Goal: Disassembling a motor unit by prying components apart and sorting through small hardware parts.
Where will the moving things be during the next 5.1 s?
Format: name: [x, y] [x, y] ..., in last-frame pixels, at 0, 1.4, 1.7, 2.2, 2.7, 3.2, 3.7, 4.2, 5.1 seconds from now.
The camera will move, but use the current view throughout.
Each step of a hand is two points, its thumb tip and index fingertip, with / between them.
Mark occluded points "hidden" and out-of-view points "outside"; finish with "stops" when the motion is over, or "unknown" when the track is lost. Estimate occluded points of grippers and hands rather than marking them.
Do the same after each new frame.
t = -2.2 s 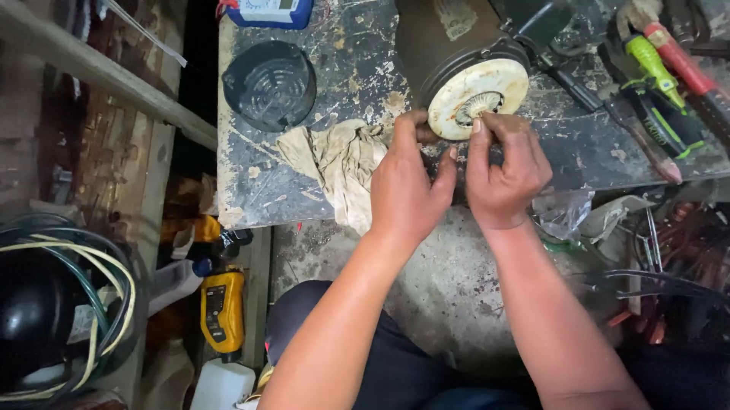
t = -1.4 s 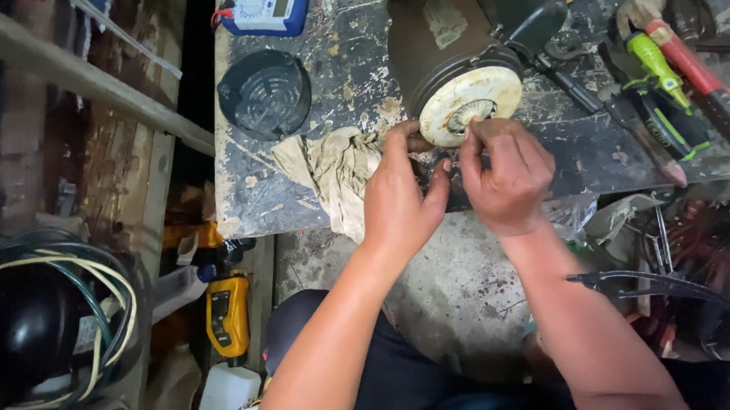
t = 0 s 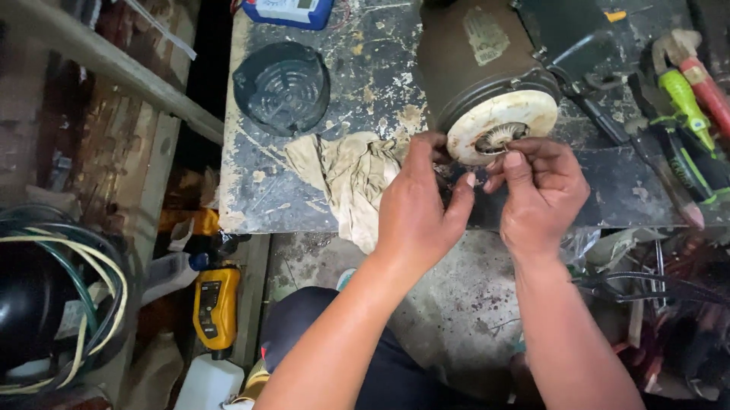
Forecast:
brown motor unit with white fan disc: [485, 68] [483, 52] [482, 51] [483, 49] [484, 49] [493, 41] [499, 44] [490, 49] [491, 66]
black-handled screwdriver: [593, 114] [593, 114] [593, 114] [593, 114] [593, 114] [593, 114] [593, 114] [591, 109] [533, 231]
left hand: [468, 182]/[443, 142] [471, 188]/[445, 144] [471, 190]/[444, 145] [469, 197]/[443, 146] [471, 204]/[446, 147] [471, 204]/[445, 147] [469, 199]/[446, 149] [500, 193]/[503, 185] [505, 176]/[507, 157]
right hand: [513, 149]/[516, 148] [492, 152]/[501, 152] [503, 148]/[502, 159] [505, 145]/[503, 161] [509, 147]/[504, 161] [509, 140]/[501, 165] [520, 144]/[503, 174] [605, 125]/[636, 117] [531, 259]/[548, 253]

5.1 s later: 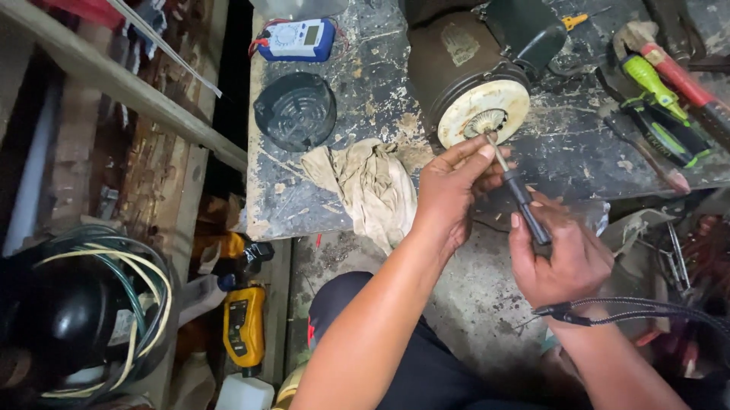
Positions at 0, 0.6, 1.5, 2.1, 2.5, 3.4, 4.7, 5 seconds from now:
brown motor unit with white fan disc: [465, 61] [462, 61] [459, 56] [461, 57] [466, 51] [469, 53] [472, 56] [472, 46]
black-handled screwdriver: [519, 191] [514, 186] [507, 168] [506, 194] [507, 194] [500, 194] [498, 191] [513, 183]
left hand: [491, 151]/[492, 138] [491, 149]/[501, 137] [492, 150]/[506, 131] [518, 163]/[508, 139] [517, 166]/[496, 141] [506, 170]/[494, 136] [501, 176]/[487, 141] [484, 177]/[475, 143]
right hand: [521, 216]/[534, 208] [515, 213]/[526, 198] [525, 183]/[537, 214] [506, 220]/[540, 201] [502, 224]/[541, 198] [494, 222]/[522, 201] [504, 228]/[509, 212] [535, 220]/[510, 218]

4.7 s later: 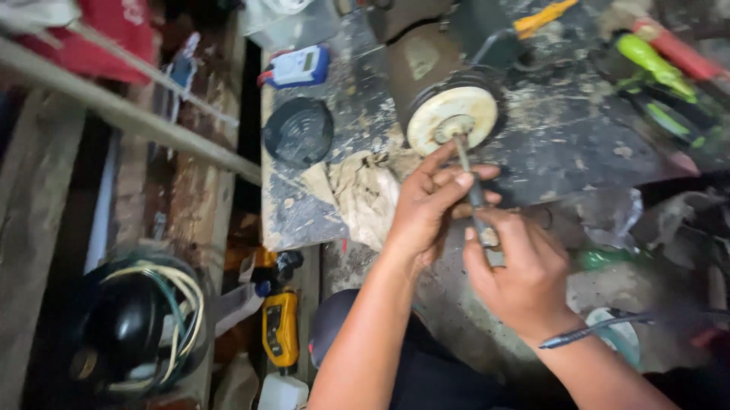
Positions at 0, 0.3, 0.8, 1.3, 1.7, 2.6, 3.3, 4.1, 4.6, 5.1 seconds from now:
brown motor unit with white fan disc: [433, 66] [434, 55] [460, 65] [411, 68] [424, 71] [423, 56] stops
black-handled screwdriver: [474, 191] [478, 183] [479, 174] [479, 173] [479, 172] [500, 176] [560, 135] stops
left hand: [469, 178]/[464, 143] [455, 179]/[452, 146] [481, 176]/[473, 178] [417, 202]/[426, 212] [428, 160]/[440, 144] [438, 162]/[456, 151] [434, 171]/[455, 153] [421, 156]/[444, 129] [383, 174]/[383, 143] [313, 155]/[308, 149]
right hand: [476, 227]/[478, 211] [486, 220]/[470, 218] [483, 213]/[499, 182] [490, 209]/[488, 190] [487, 207]/[493, 199] [502, 187]/[515, 183] unknown

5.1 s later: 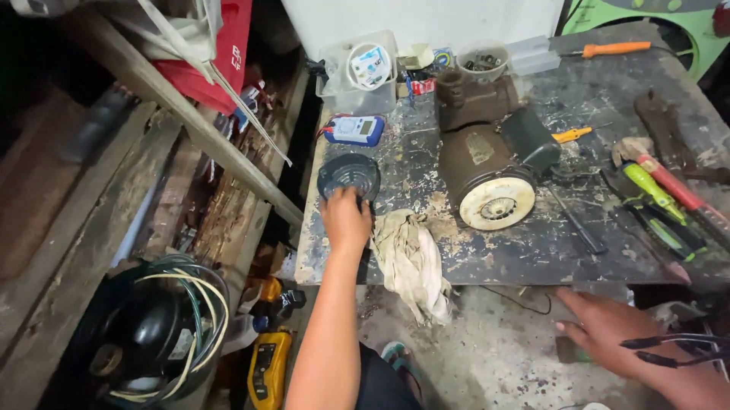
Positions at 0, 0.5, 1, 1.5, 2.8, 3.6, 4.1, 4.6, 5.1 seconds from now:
brown motor unit with white fan disc: [485, 150] [485, 150] [485, 150] [485, 150] [485, 150] [485, 150] [485, 150] [484, 137] [493, 138]
dark round vented fan cover: [349, 178] [356, 173] [488, 240] [505, 219] [495, 205] [500, 207] [501, 203] [499, 204] [515, 195]
left hand: [363, 204]/[359, 198] [341, 189]/[340, 187] [443, 222]/[445, 227] [485, 237]/[457, 216] [474, 232]/[444, 210] [475, 237]/[448, 213] [476, 232]/[450, 215] [477, 235]/[448, 224] [491, 213]/[459, 205]
right hand: [559, 330]/[556, 297] [538, 315]/[529, 285] [527, 283]/[554, 212] [536, 237]/[550, 192] [535, 216]/[545, 182] [527, 231]/[533, 197] [526, 226]/[540, 193] [528, 220]/[540, 197] [541, 213]/[548, 188]

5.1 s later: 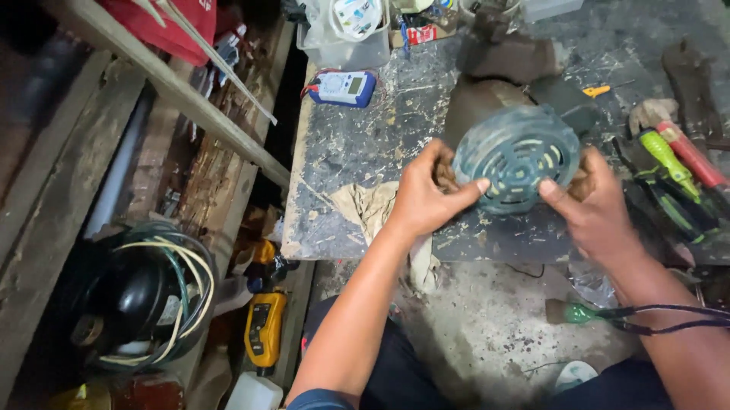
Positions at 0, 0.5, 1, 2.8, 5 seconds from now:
brown motor unit with white fan disc: [496, 93] [503, 93] [484, 128] [485, 77] hidden
dark round vented fan cover: [516, 159] [522, 163] [490, 67] outside hidden
left hand: [487, 183]/[452, 172] [487, 188]/[446, 190] [458, 59]/[448, 81] [485, 19]/outside unknown
right hand: [542, 181]/[553, 153] [559, 176]/[572, 169] [525, 36]/[541, 56] [521, 205]/[528, 188] [540, 194]/[547, 181]

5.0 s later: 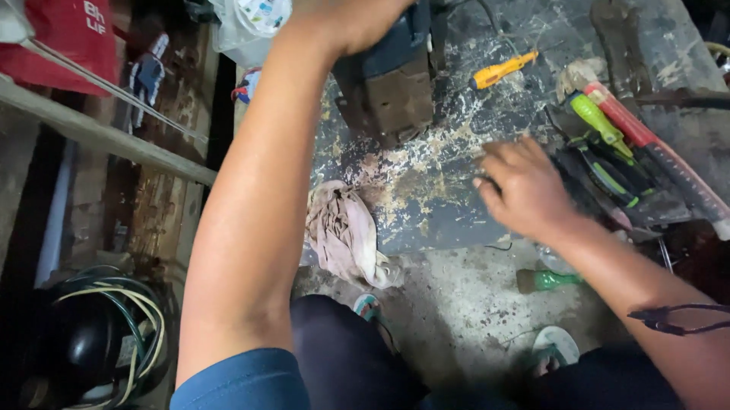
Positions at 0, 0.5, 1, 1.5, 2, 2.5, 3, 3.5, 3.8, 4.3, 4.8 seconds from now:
brown motor unit with white fan disc: hidden hidden [376, 102] [367, 85] [359, 111] [348, 167] stops
dark round vented fan cover: hidden hidden [357, 64] [359, 30] [385, 58] hidden hidden hidden hidden hidden hidden
black-handled screwdriver: [500, 175] [500, 175] [500, 175] [500, 175] [500, 175] [500, 175] [500, 175] [513, 172] [545, 149] [506, 199] [508, 196]
clear round tub of screws: hidden hidden hidden outside [432, 68] [473, 194] [440, 210] [440, 215] [441, 214] [442, 216] [445, 219]
right hand: [476, 182]/[481, 168] [562, 143]/[568, 129] [497, 14]/[508, 18] outside unknown

